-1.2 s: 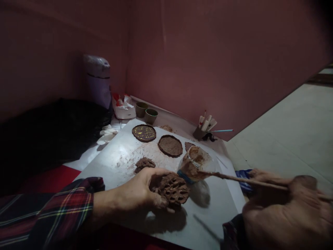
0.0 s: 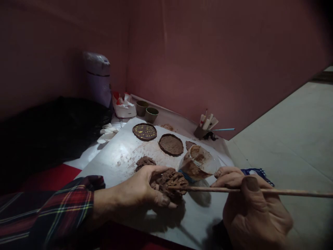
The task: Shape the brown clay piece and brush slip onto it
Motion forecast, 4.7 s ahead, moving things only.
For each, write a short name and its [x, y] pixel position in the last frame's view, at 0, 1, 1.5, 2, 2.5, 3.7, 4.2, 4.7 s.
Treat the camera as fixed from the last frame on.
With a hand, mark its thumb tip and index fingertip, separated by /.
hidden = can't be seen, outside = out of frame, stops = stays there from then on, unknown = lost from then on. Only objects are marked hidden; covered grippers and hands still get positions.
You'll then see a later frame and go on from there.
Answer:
long wooden paintbrush: [256, 191] [255, 200] [254, 200] [255, 203] hidden [250, 190] [249, 196] hidden
left hand: [178, 212]/[186, 182] [176, 208]/[181, 187] stops
right hand: [247, 177]/[233, 187] [255, 183]/[240, 196] [255, 180]/[242, 195] [240, 186]/[225, 196] unknown

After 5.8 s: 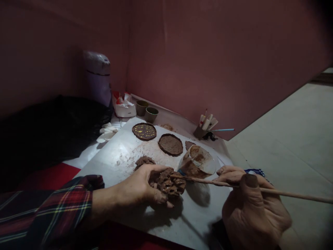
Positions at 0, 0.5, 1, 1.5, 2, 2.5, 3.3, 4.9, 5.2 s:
long wooden paintbrush: [253, 188] [254, 192] [270, 173] [274, 189] [270, 188] [277, 180] [262, 174] [272, 178] [266, 167]
left hand: [173, 207]/[183, 183] [173, 206]/[182, 174] [172, 206]/[183, 181] [172, 205]/[182, 180] [171, 205]/[182, 180] [171, 205]/[181, 179] [170, 203]/[182, 175] [173, 204]/[182, 179] [174, 205]/[183, 178]
right hand: [245, 173]/[233, 182] [248, 177]/[233, 186] [234, 160]/[225, 165] [272, 173]/[254, 183] [252, 174]/[235, 181] [282, 170]/[267, 174] [266, 163]/[257, 170] [243, 162]/[237, 169] [238, 158]/[228, 166]

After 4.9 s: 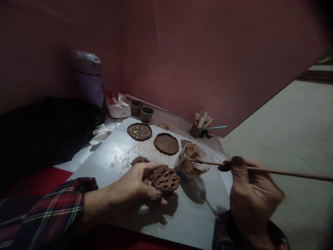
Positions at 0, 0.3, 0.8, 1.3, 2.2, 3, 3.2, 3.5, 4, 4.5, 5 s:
long wooden paintbrush: [259, 170] [254, 160] [239, 162] [234, 167] [250, 180] [251, 183] [250, 184] [250, 185] [249, 184] [246, 183] [245, 176]
left hand: [166, 201]/[176, 177] [167, 203]/[177, 175] [164, 202]/[175, 180] [165, 200]/[176, 174] [168, 202]/[176, 178] [167, 205]/[178, 180] [166, 203]/[177, 179] [167, 205]/[175, 182] [167, 206]/[176, 183] [166, 208]/[178, 178] [167, 207]/[176, 185]
right hand: [233, 157]/[228, 164] [229, 153]/[220, 162] [243, 152]/[233, 159] [237, 155]/[226, 163] [249, 167]/[238, 179] [247, 171]/[235, 180] [252, 170]/[239, 180] [255, 171]/[241, 181] [255, 172]/[243, 182] [240, 171]/[228, 179] [232, 167]/[220, 175]

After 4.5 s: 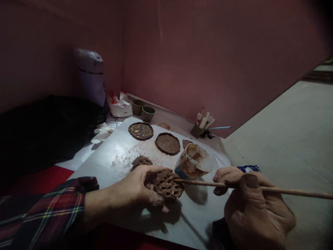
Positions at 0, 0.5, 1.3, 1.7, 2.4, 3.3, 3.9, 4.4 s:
brown textured clay piece: [168, 185] [167, 185] [167, 185] [167, 184] [165, 186] [161, 195] [167, 197] [167, 198]
long wooden paintbrush: [254, 187] [252, 179] [251, 180] [253, 181] [270, 205] [245, 171] stops
left hand: [168, 210]/[180, 179] [169, 209]/[178, 187] [168, 208]/[180, 179] [169, 207]/[180, 176] [165, 209]/[178, 182] [166, 231]/[177, 190] [170, 225]/[176, 181] [171, 229]/[175, 183]
right hand: [246, 174]/[233, 182] [238, 170]/[225, 178] [238, 171]/[227, 172] [239, 171]/[227, 173] [279, 194]/[252, 202] [222, 210]/[224, 193] [169, 211]/[174, 183] [171, 211]/[179, 187]

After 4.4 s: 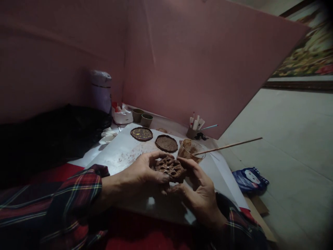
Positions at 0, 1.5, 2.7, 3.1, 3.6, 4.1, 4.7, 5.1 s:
left hand: [174, 181]/[175, 158] [176, 174]/[174, 161] [172, 165]/[175, 158] [172, 167]/[172, 152] [171, 165]/[174, 157] [174, 175]/[175, 173] [176, 190]/[173, 161] [173, 179]/[169, 167]
right hand: [174, 181]/[178, 161] [178, 171]/[178, 163] [174, 173]/[173, 164] [174, 173]/[173, 165] [179, 171]/[179, 165] [174, 176]/[170, 169] [173, 170]/[175, 165] [172, 173]/[172, 168]

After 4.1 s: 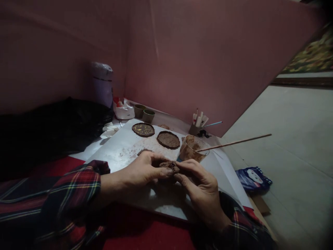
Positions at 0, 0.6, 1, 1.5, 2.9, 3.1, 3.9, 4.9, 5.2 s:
left hand: [177, 173]/[178, 171] [180, 189]/[176, 158] [176, 177]/[172, 165] [176, 168]/[177, 165] [174, 159]/[178, 166] [175, 164]/[176, 161] [180, 172]/[182, 165] [167, 175]/[177, 172] [164, 175]/[171, 177]
right hand: [177, 174]/[173, 166] [177, 168]/[178, 163] [175, 171]/[175, 166] [175, 174]/[173, 171] [178, 174]/[178, 162] [177, 175]/[174, 162] [184, 165]/[182, 166] [180, 171]/[181, 168] [178, 174]/[175, 168]

